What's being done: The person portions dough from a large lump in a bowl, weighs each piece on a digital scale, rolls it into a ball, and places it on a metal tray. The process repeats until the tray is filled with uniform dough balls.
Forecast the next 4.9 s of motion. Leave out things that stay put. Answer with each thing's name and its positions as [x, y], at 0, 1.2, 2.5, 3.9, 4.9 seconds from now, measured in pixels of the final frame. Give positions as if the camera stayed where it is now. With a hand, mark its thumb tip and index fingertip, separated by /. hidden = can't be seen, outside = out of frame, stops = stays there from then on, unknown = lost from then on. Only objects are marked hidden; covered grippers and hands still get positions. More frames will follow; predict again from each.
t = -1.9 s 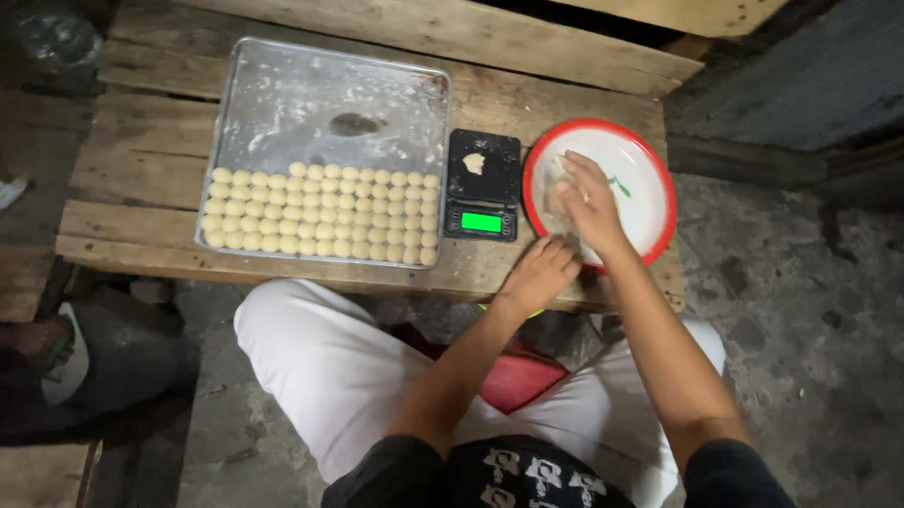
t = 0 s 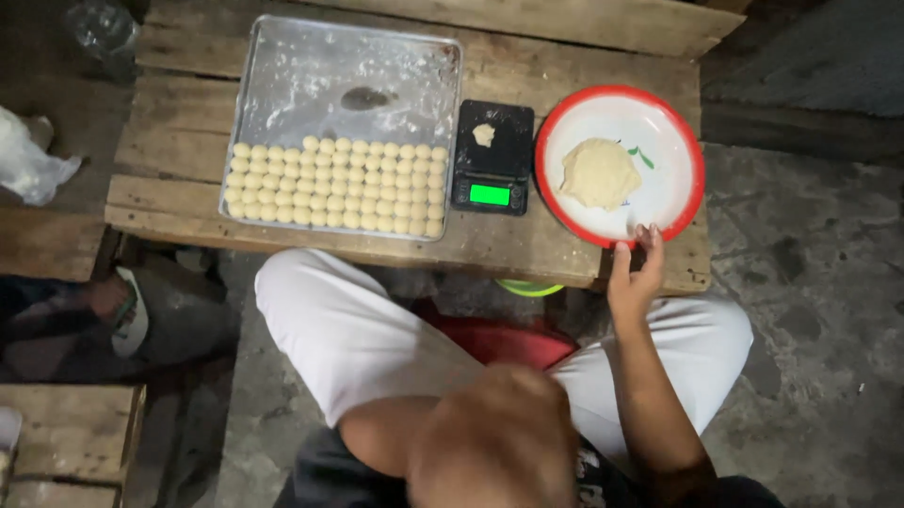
left hand: [454, 401]/[478, 400] [525, 315]/[519, 317] [513, 312]/[515, 303] [501, 143]/[479, 115] [602, 303]/[611, 287]
right hand: [624, 247]/[654, 228] [562, 173]/[568, 176] [537, 137]/[546, 120] [653, 243]/[672, 226] [584, 322]/[608, 253]

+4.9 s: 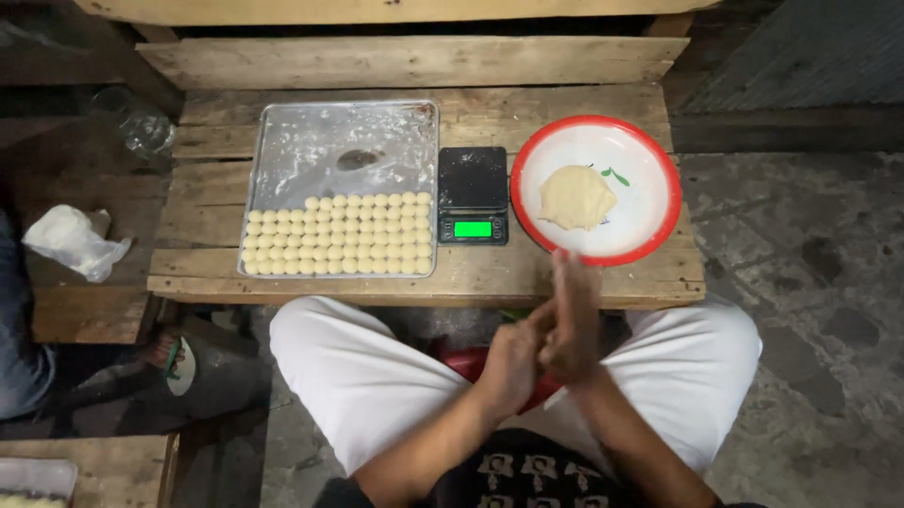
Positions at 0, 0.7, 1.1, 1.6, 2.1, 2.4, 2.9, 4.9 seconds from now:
left hand: [566, 317]/[581, 302] [476, 330]/[530, 290] [497, 434]/[510, 351] [500, 329]/[542, 303] [514, 412]/[525, 337] [525, 391]/[538, 332] [497, 418]/[497, 346] [491, 331]/[532, 325]
right hand: [552, 337]/[559, 268] [503, 455]/[514, 346] [515, 358]/[537, 313] [526, 400]/[554, 315] [531, 387]/[560, 301] [519, 396]/[545, 315] [515, 375]/[533, 323] [503, 381]/[516, 316]

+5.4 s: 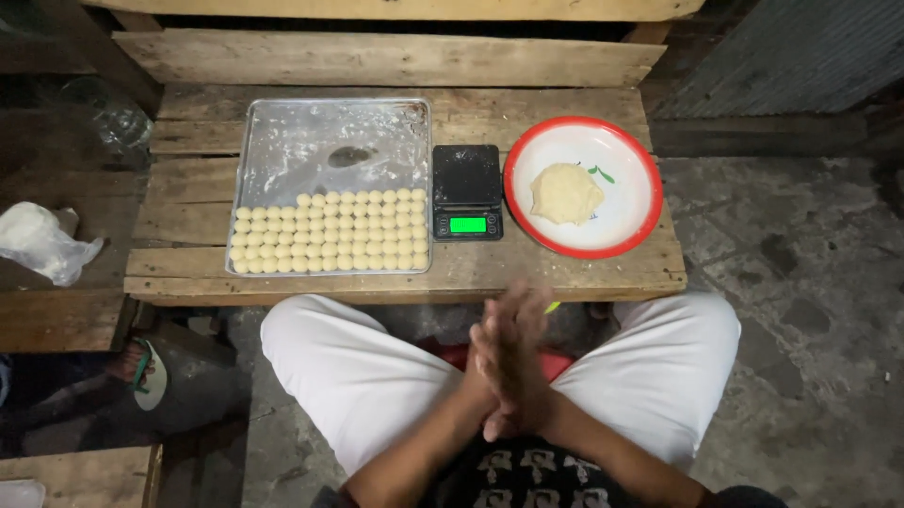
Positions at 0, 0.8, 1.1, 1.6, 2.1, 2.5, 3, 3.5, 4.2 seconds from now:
small dough piece: hidden hidden [265, 212] [276, 208] [287, 204] [295, 202] stops
left hand: [498, 320]/[523, 291] [384, 279]/[382, 269] [276, 203]/[270, 202] [285, 195]/[283, 195] [338, 211]/[315, 186] [503, 302]/[501, 295] [561, 267]/[566, 244] [568, 263]/[563, 247] [566, 263]/[561, 249]
right hand: [497, 431]/[494, 327] [551, 303]/[558, 268] [544, 300]/[546, 272] [543, 298]/[543, 276] [552, 283]/[559, 258] [578, 227]/[568, 222] [565, 180]/[588, 166] [542, 198]/[560, 175] [541, 205]/[543, 202]

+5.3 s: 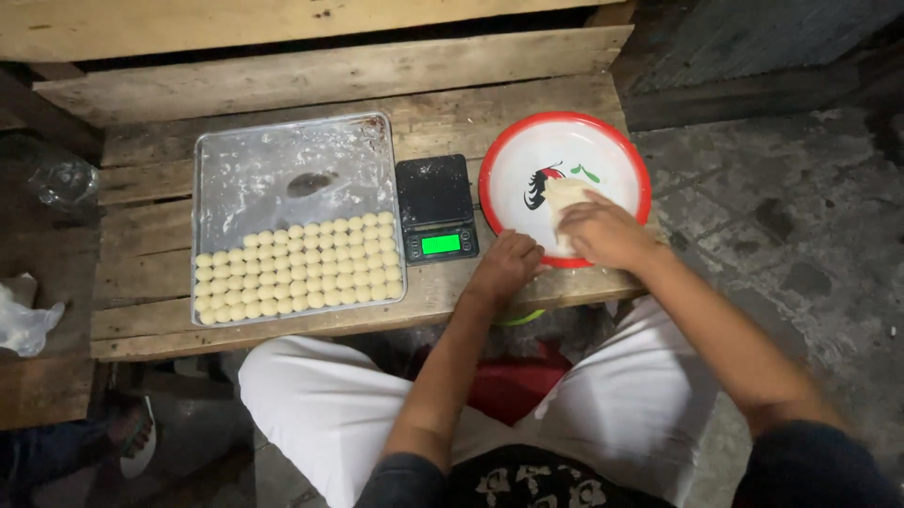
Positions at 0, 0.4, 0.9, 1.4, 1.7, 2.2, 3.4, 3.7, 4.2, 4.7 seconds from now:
large dough lump: [571, 209] [567, 198] [592, 216] [576, 214] [595, 207] [556, 201] [552, 201] [542, 191] [559, 191] [618, 111]
right hand: [568, 240]/[560, 236] [540, 194]/[557, 165] [584, 228]/[581, 217] [564, 230]/[573, 194] [594, 194]/[611, 169] [552, 231]/[550, 187] [531, 211]/[539, 188] [520, 176]/[535, 150] [544, 184]/[551, 170] [598, 139]/[620, 83]

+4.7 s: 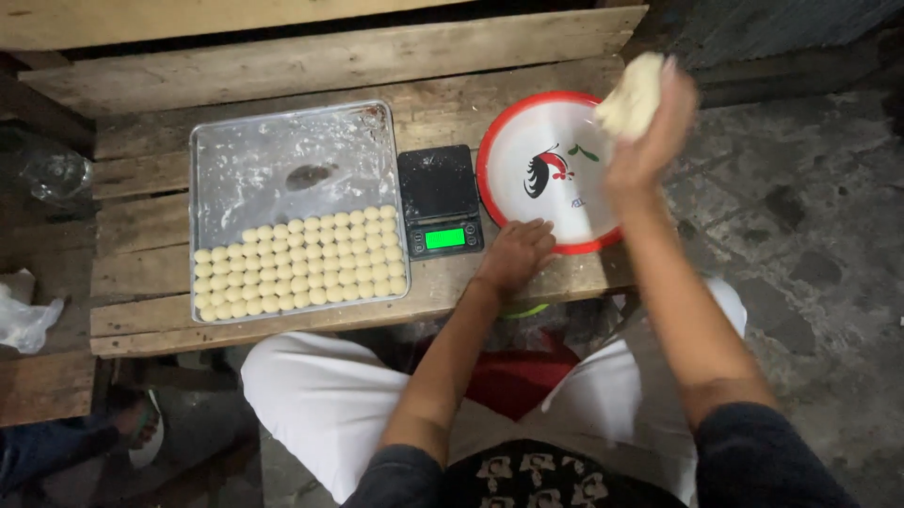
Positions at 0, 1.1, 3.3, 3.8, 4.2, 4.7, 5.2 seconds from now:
large dough lump: [634, 97] [557, 181] stops
clear plastic bag of flour: [23, 319] [23, 319] hidden hidden hidden [426, 410] [570, 331]
right hand: [614, 129]/[639, 67] [606, 106]/[622, 81] [539, 211]/[566, 188] [547, 214]/[575, 189] [519, 248]/[535, 228] [465, 409]/[450, 390] [562, 296]/[562, 289]

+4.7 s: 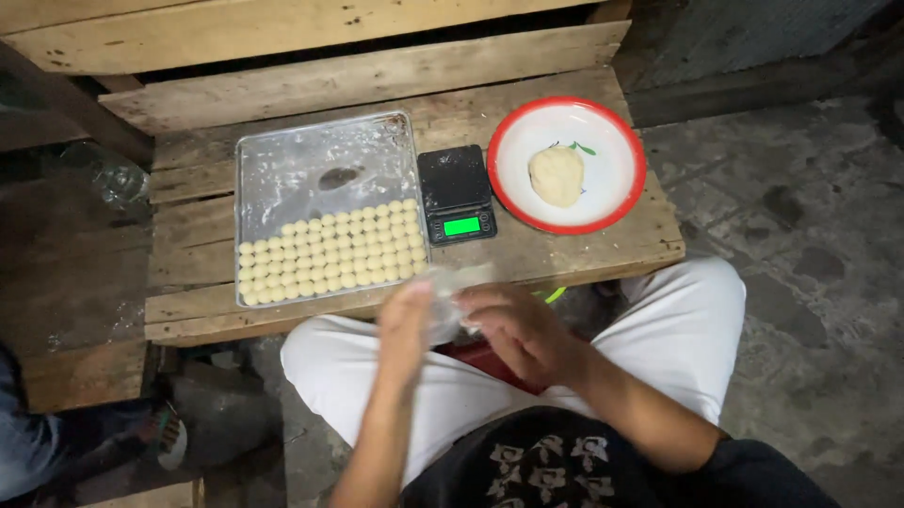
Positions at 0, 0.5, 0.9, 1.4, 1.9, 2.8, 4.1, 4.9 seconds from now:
clear plastic bag of flour: [448, 299] [565, 275] [555, 262] [532, 230] [526, 232] [543, 203] [533, 221] [530, 215]
left hand: [422, 285]/[432, 290] [574, 223]/[564, 244] [566, 213]/[555, 236] [526, 257]/[514, 232] [529, 263]/[502, 220] [521, 238]/[508, 221] [497, 232]/[503, 226] [520, 237]/[509, 220]
right hand: [479, 326]/[465, 312] [562, 262]/[563, 258] [551, 254]/[560, 245] [553, 236]/[556, 239] [527, 233]/[541, 239] [595, 140]/[593, 133] [539, 195]/[541, 166] [538, 222]/[542, 231]

